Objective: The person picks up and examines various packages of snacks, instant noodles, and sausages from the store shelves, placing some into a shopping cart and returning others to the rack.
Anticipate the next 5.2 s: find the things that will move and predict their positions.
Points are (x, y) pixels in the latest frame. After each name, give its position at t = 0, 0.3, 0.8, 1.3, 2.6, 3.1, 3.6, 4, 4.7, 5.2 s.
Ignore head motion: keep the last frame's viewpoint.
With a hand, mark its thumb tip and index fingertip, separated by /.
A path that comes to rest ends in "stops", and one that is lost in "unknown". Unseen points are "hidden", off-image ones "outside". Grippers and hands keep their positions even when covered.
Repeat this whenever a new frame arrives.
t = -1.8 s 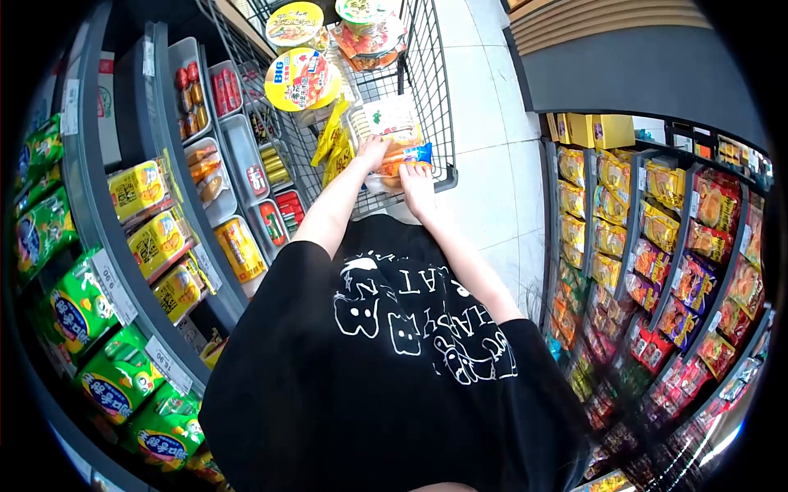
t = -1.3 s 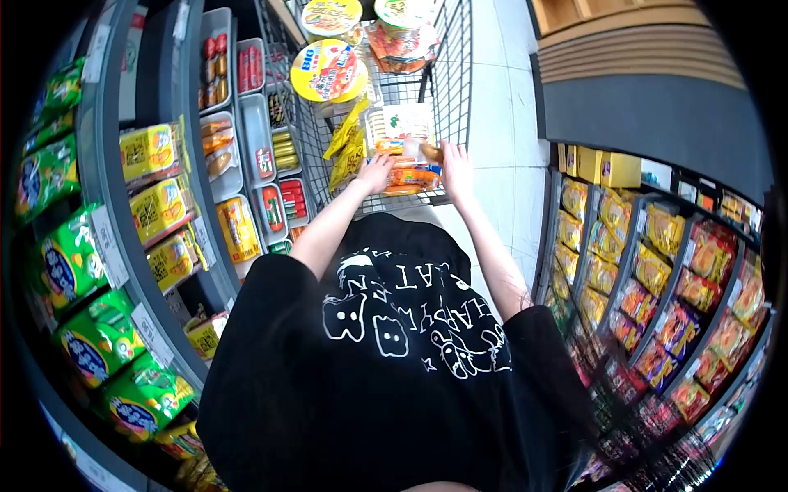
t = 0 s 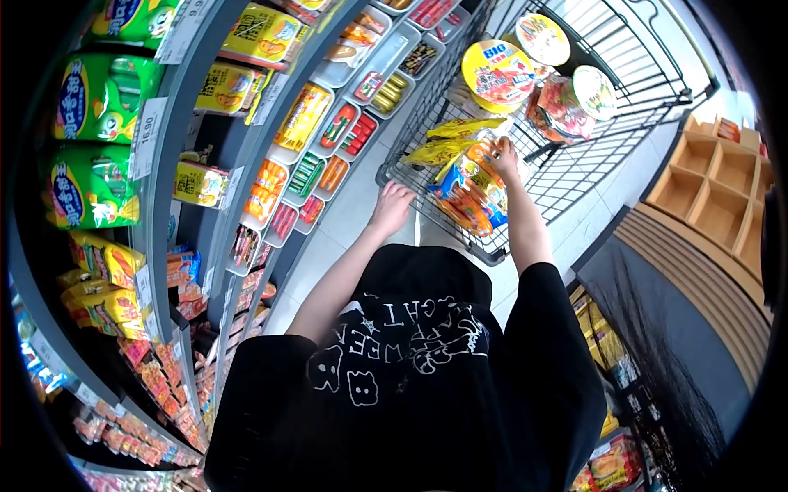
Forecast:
yellow and clear sausage pouch: (229, 90) (229, 90) (229, 90) (229, 90) (279, 105) (451, 219) (493, 175) (492, 167) (498, 172) (498, 174)
right hand: (490, 154)/(502, 138) (485, 156)/(499, 142) (476, 157)/(491, 143) (472, 222)/(479, 202) (488, 230)/(490, 214) (454, 234)/(464, 197) (504, 186)/(510, 168) (497, 182)/(514, 158) (499, 195)/(515, 182) (492, 202)/(506, 186)

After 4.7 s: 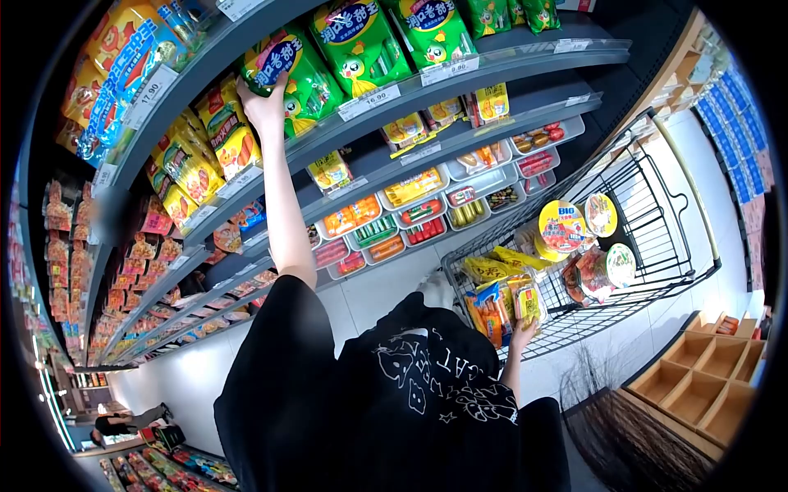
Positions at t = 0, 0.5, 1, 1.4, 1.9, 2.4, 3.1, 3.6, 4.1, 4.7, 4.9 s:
yellow and clear sausage pouch: (526, 303) (526, 303) (528, 305) (531, 308) (540, 318) (540, 318) hidden hidden hidden hidden hidden
green corn sausage bag: (293, 80) (294, 81) (279, 84) (375, 179) (511, 288) (511, 298) (505, 300) stops
yellow sausage bag with red label: (191, 166) (191, 166) (191, 166) (191, 166) (191, 166) (191, 166) (191, 166) (191, 166) (186, 162) (187, 166) (235, 177)
left hand: (287, 74)/(246, 73) (287, 75)/(264, 75) (231, 79)/(248, 73) (362, 196)/(350, 169) (496, 285)/(496, 258) (454, 272)/(453, 249) (454, 277)/(457, 252) (445, 251)/(448, 223) (205, 159)/(158, 167) (195, 163)/(154, 158) (253, 203)/(221, 164)
right hand: (518, 320)/(534, 316) (512, 322)/(528, 314) (511, 320)/(527, 314) (514, 314)/(528, 306) (511, 302)/(524, 294) (513, 303)/(515, 300) (497, 306)/(535, 288) (481, 308)/(522, 290) (504, 318)/(538, 322) (510, 314)/(540, 316) (512, 312)/(537, 309)

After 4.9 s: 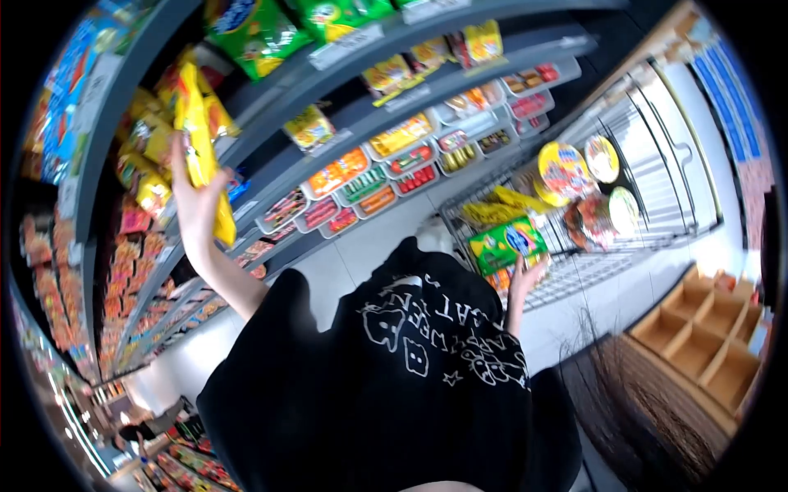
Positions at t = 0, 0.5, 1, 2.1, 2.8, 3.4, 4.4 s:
yellow sausage bag with red label: (201, 145) (512, 248) (521, 280) (530, 275) (505, 280) (494, 293) (494, 293)
small orange sausage pack: hidden hidden hidden (336, 173) (336, 173) (339, 171) (371, 236)
left hand: (225, 170)/(184, 135) (493, 275)/(508, 224) (466, 256)/(472, 214) (439, 254)/(433, 217) (346, 256)/(337, 229) (328, 177)/(315, 174) (362, 243)/(359, 240)
right hand: (520, 256)/(546, 252) (499, 258)/(506, 243) (526, 272)/(533, 274) (496, 268)/(529, 266) (491, 275)/(509, 275) (437, 280)/(463, 268) (483, 302)/(491, 296)

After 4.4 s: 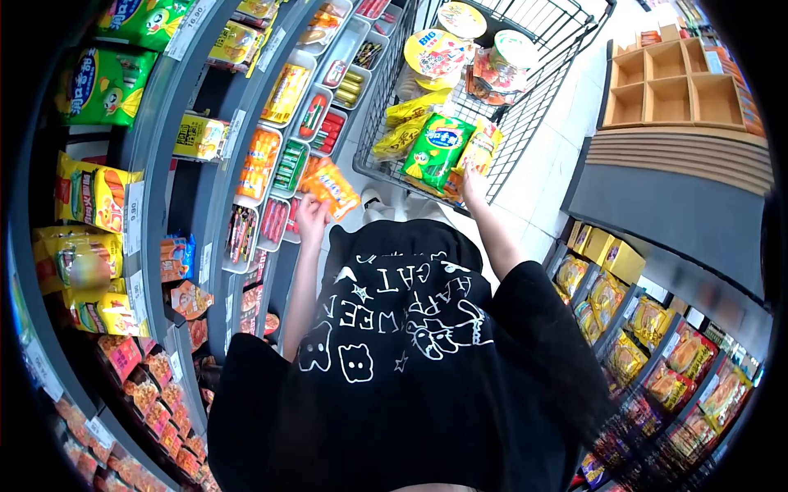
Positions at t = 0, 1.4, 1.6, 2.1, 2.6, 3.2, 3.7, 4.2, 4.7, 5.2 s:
small orange sausage pack: (330, 187) (364, 181) (387, 174) (460, 183) (459, 181) (454, 182) (454, 182) hidden hidden hidden
blue sausage bag: (177, 258) (177, 258) (177, 258) (177, 258) (177, 258) (176, 257) (179, 269) (280, 220) (466, 152) (471, 170)
left hand: (327, 200)/(322, 201) (357, 191)/(353, 191) (377, 184)/(371, 183) (343, 181)/(343, 173) (290, 214)/(286, 207) (178, 244)/(158, 290) (160, 255)/(156, 269) (299, 251)/(266, 219) (397, 205)/(377, 168) (305, 186)/(274, 167)
right hand: (467, 176)/(470, 167) (458, 184)/(456, 198) (427, 169)/(427, 165) (458, 183)/(455, 168) (457, 191)/(461, 176) (454, 177)/(467, 158) (463, 174)/(480, 157) (414, 180)/(412, 161) (470, 146)/(473, 138) (475, 174)/(496, 163)

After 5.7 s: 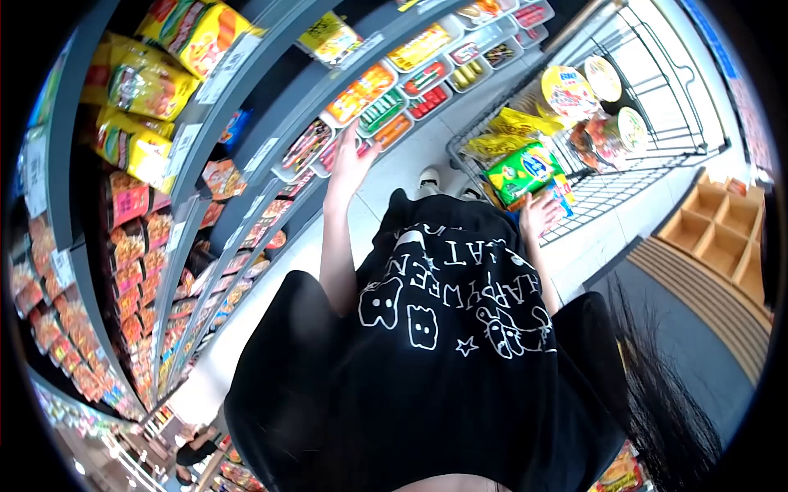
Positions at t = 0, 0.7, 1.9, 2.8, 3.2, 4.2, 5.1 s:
yellow and clear sausage pouch: (330, 39) (331, 38) (480, 146) (532, 175) (523, 171) (535, 168) (535, 168)
small orange sausage pack: hidden hidden (369, 92) (369, 92) (369, 92) (361, 94) (405, 139)
left hand: (377, 144)/(355, 120) (326, 42)/(311, 43) (454, 154)/(448, 143) (472, 182)/(475, 159) (463, 180)/(462, 155) (346, 99)/(341, 101) (386, 138)/(386, 135)
right hand: (528, 193)/(553, 191) (536, 192)/(558, 183) (514, 174)/(501, 157) (523, 192)/(556, 186) (492, 184)/(503, 160) (525, 198)/(539, 189) (516, 189)/(520, 181)

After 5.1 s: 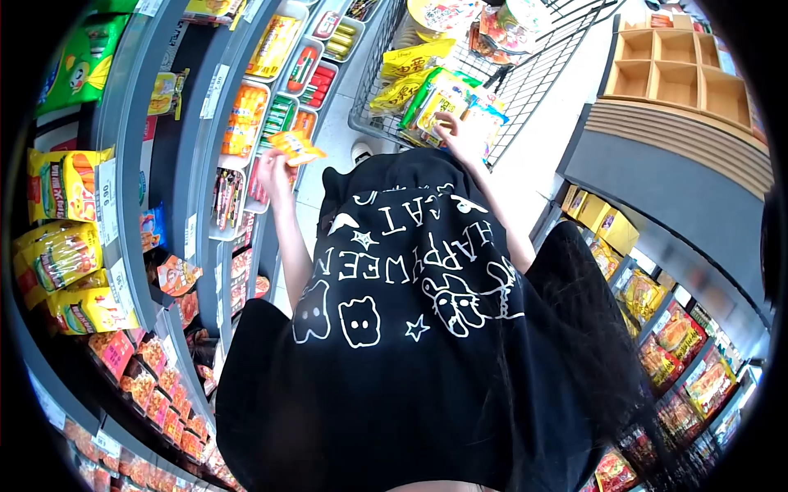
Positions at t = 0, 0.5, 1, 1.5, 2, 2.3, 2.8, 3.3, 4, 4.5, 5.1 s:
small orange sausage pack: (297, 148) (413, 97) (432, 127) (426, 126) (430, 126) (427, 131) (436, 128) stops
small orange sausage pack: (244, 119) (244, 119) (244, 119) (244, 119) (244, 119) (244, 119) (244, 119) (248, 114) (393, 126) (443, 100) (446, 104)
left hand: (283, 155)/(282, 152) (391, 143)/(394, 137) (351, 147)/(355, 135) (349, 148)/(351, 137) (346, 151)/(348, 140) (341, 154)/(343, 142) (253, 122)/(249, 120) (258, 111)/(256, 118) (380, 152)/(384, 149) (370, 145)/(371, 135) (357, 148)/(355, 139)
right hand: (436, 127)/(437, 116) (413, 93)/(419, 74) (429, 128)/(430, 106) (431, 136)/(443, 118) (438, 131)/(444, 120) (438, 133)/(441, 121) (454, 136)/(460, 133) (454, 147)/(459, 142) (417, 126)/(412, 118) (444, 94)/(439, 78) (442, 135)/(440, 107)

